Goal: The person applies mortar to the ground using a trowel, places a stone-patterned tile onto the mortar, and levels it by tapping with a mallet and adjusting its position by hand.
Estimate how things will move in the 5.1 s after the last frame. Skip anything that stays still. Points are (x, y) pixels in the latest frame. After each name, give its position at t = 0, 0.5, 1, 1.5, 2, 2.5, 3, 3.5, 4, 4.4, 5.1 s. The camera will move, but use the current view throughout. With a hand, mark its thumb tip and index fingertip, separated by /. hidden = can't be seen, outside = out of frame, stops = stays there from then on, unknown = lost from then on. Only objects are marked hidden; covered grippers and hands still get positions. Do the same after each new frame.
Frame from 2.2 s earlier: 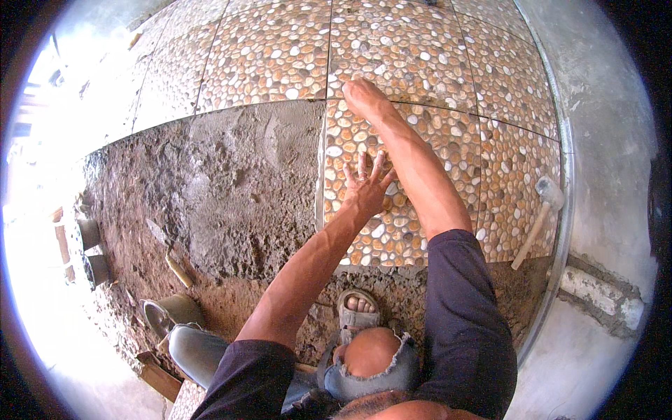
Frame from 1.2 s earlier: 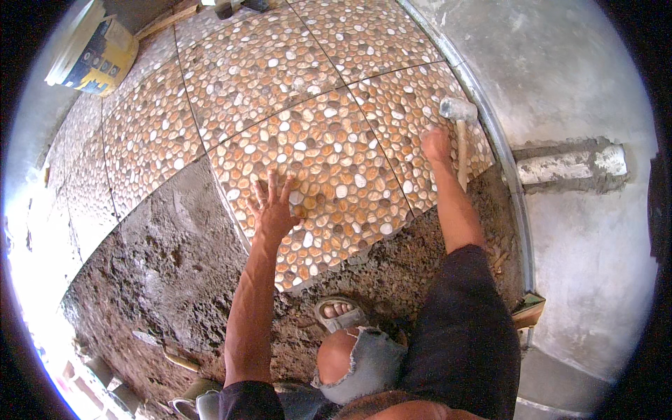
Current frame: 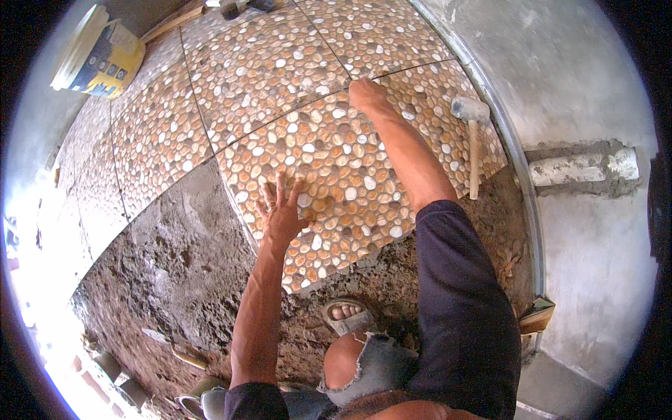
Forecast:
right hand: (355, 93)/(358, 91) (433, 130)/(440, 123) (426, 210)/(428, 207) (415, 210)/(417, 206) (422, 213)/(422, 207) (375, 225)/(382, 195) (376, 218)/(384, 188) (376, 217)/(382, 187) (374, 215)/(382, 187) (368, 218)/(376, 188) (366, 218)/(373, 189)

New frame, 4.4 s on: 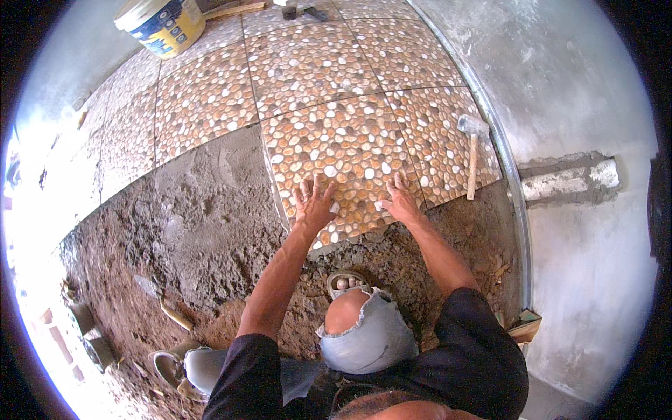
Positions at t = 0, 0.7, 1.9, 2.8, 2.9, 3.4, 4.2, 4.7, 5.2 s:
rubber mallet with wooden handle: (474, 149) (474, 149) (474, 149) (474, 149) (474, 149) (474, 149) (474, 149) (475, 146) (393, 158)
left hand: (336, 218)/(334, 184) (332, 218)/(331, 184) (263, 316)/(251, 276) (262, 348)/(251, 308) (266, 345)/(256, 305) (284, 349)/(274, 312) (330, 209)/(318, 173) (330, 192)/(319, 156) (334, 189)/(323, 156)
right hand: (380, 204)/(390, 181) (378, 205)/(387, 182) (339, 221)/(343, 188) (379, 193)/(398, 165) (379, 189)/(401, 162) (377, 188)/(393, 162) (453, 184)/(470, 178) (471, 161)/(471, 166) (394, 180)/(399, 192)

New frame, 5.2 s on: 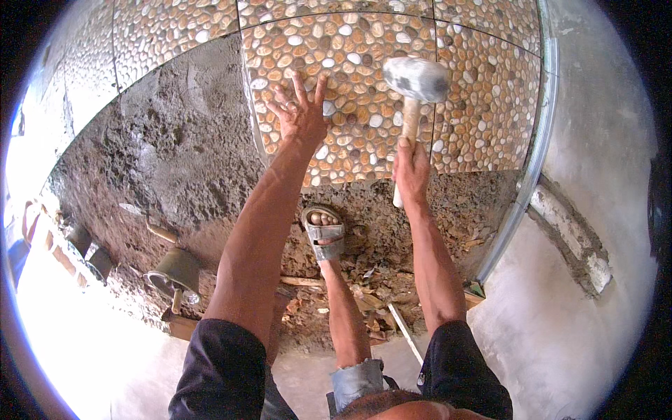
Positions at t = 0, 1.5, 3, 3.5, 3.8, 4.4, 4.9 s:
rubber mallet with wooden handle: (411, 115) (338, 64) (368, 147) (373, 174) (329, 180) (314, 172) (368, 175)
right hand: (402, 140)/(402, 153) (346, 90)/(363, 88) (371, 170)/(383, 166) (375, 190)/(387, 180) (348, 199)/(361, 189) (336, 188)/(348, 172) (377, 195)/(389, 184)

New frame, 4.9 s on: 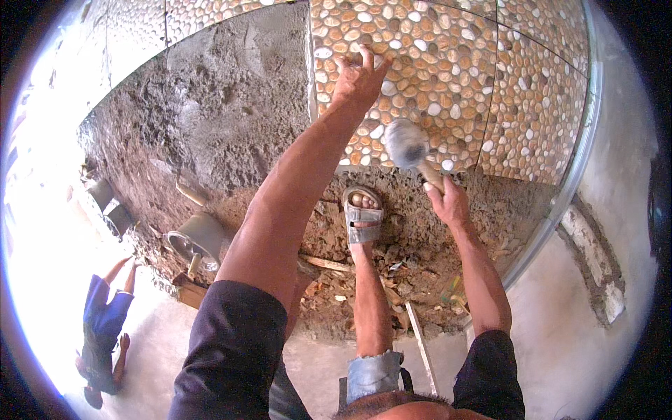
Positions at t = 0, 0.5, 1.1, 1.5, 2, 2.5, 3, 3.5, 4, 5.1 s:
rubber mallet with wooden handle: (421, 163) (541, 123) (550, 127) stops
left hand: (370, 80)/(389, 57) (365, 91)/(388, 64) (373, 109)/(386, 65) (368, 126)/(375, 85) (317, 311)/(318, 287) (330, 306)/(325, 283) (326, 320)/(321, 299) (321, 337)/(316, 316) (352, 361)/(348, 339) (215, 350)/(215, 342)
right hand: (426, 185)/(437, 176) (526, 146)/(532, 150) (411, 128)/(435, 101) (403, 128)/(431, 97) (385, 103)/(412, 62) (385, 102)/(411, 62) (380, 102)/(411, 62) (378, 223)/(387, 214) (396, 298)/(405, 279) (375, 389)/(377, 382)

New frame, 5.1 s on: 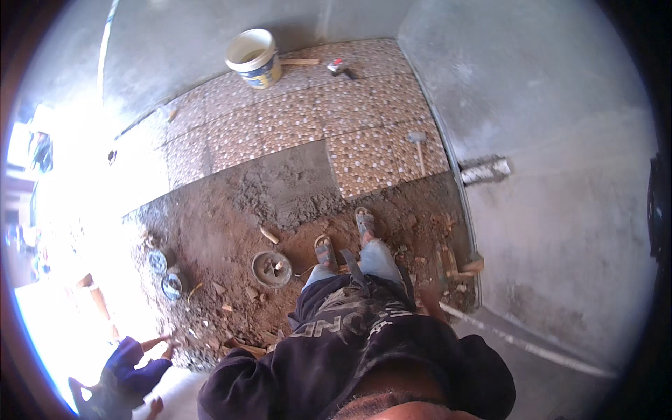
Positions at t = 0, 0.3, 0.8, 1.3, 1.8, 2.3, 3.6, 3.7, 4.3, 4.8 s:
rubber mallet with wooden handle: (419, 149) (419, 149) (419, 149) (419, 149) (419, 149) (369, 154) (361, 156) stops
left hand: (293, 329)/(291, 327) (290, 304)/(291, 305) (296, 263)/(298, 264) (405, 227)/(395, 223) (395, 185)/(393, 177) (397, 175)/(394, 166) (390, 176)/(386, 166) (391, 176)/(386, 166) (387, 175)/(381, 166) (384, 180)/(376, 171)
right hand: (416, 291)/(416, 291) (424, 296)/(426, 295) (429, 256)/(428, 254) (449, 206)/(448, 205) (417, 158)/(422, 147) (366, 161)/(363, 150) (406, 139)/(411, 130) stops

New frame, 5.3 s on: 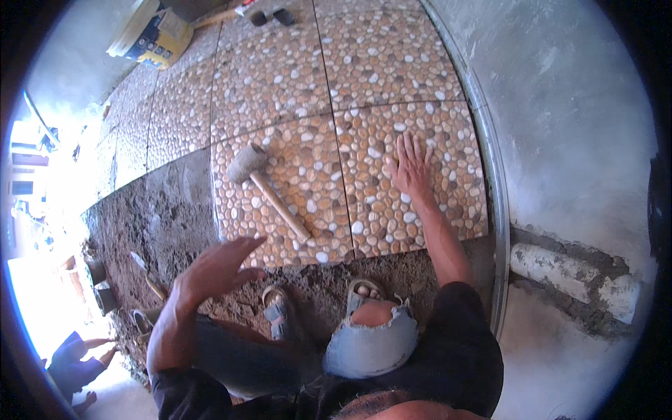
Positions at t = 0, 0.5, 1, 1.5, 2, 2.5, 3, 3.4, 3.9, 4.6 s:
left hand: (263, 274)/(261, 237) (256, 240)/(250, 214) (263, 224)/(253, 186) (267, 225)/(257, 187) (267, 222)/(256, 185) (277, 219)/(264, 182) (273, 205)/(265, 178) (274, 219)/(265, 183) unknown
right hand: (391, 158)/(404, 135) (399, 157)/(409, 135) (386, 188)/(395, 162) (339, 187)/(341, 159) (336, 185)/(340, 156) (343, 185)/(344, 156) (341, 181)/(345, 152) (346, 198)/(347, 167) (340, 199)/(339, 169) (340, 199)/(342, 176)

